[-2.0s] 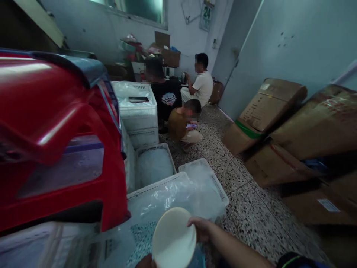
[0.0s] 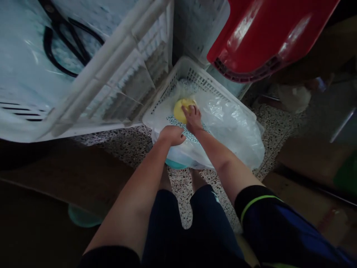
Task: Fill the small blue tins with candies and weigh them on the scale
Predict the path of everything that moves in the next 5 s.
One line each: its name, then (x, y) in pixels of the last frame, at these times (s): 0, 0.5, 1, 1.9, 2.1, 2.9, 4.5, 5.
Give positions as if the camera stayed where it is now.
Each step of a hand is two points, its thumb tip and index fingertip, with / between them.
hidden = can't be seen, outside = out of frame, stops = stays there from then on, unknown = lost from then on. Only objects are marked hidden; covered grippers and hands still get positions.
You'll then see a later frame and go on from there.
yellow bowl with white inside: (184, 111) (213, 136) (199, 120) (193, 102) (194, 89) (191, 110) (193, 118) (195, 118)
clear plastic bag of blue candies: (208, 132) (209, 136) (206, 130) (199, 113) (200, 115) (202, 108) stops
left hand: (183, 135)/(180, 134) (185, 136)/(182, 135) (175, 89)/(177, 86) (159, 88)/(170, 81) (178, 127)/(175, 124) (174, 132)/(171, 131) stops
right hand: (191, 120)/(185, 107) (220, 146)/(210, 133) (205, 136)/(199, 119) (198, 116)/(197, 97) (195, 100)/(190, 82) (194, 119)/(185, 108) (198, 123)/(196, 121) (199, 126)/(196, 122)

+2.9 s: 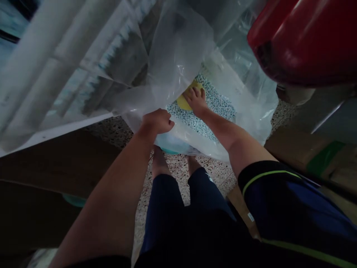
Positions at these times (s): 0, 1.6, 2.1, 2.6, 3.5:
yellow bowl with white inside: (190, 96) (191, 105) (192, 105) (192, 105) (199, 106)
right hand: (192, 108)/(183, 93) (197, 112)/(194, 108) (197, 114)/(193, 109) (198, 110)/(196, 107) (206, 113)/(205, 108)

